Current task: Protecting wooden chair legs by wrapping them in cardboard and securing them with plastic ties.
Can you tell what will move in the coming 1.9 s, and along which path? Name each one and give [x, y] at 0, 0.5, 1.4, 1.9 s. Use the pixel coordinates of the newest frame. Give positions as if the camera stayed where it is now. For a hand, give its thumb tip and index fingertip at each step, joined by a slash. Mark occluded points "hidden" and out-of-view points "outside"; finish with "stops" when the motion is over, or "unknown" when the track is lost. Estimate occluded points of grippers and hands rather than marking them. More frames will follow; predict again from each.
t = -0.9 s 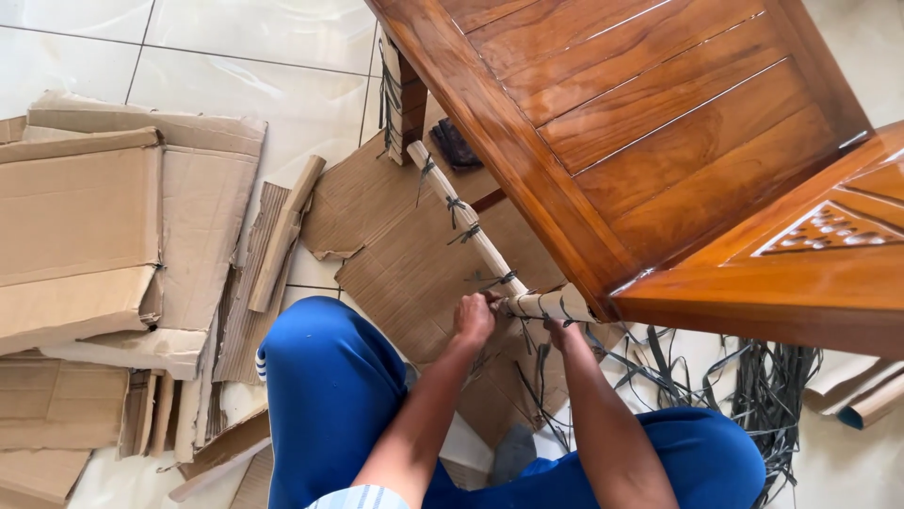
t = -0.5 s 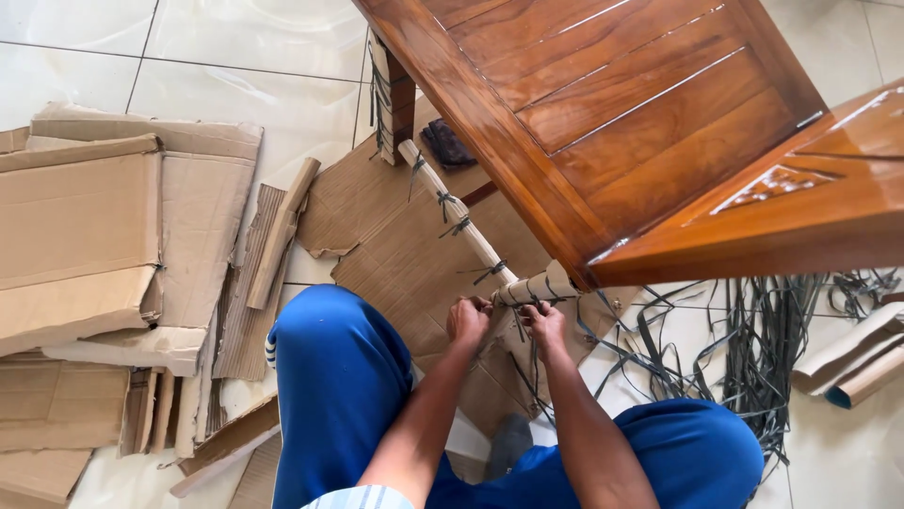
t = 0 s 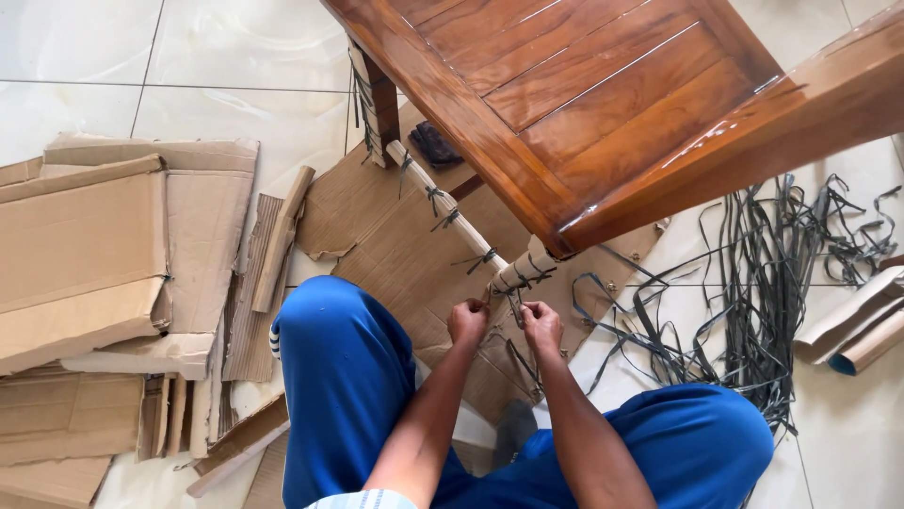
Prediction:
right hand: [521, 308]/[520, 306] [526, 311]/[527, 310] [514, 322]/[515, 320] [497, 330]/[494, 324]

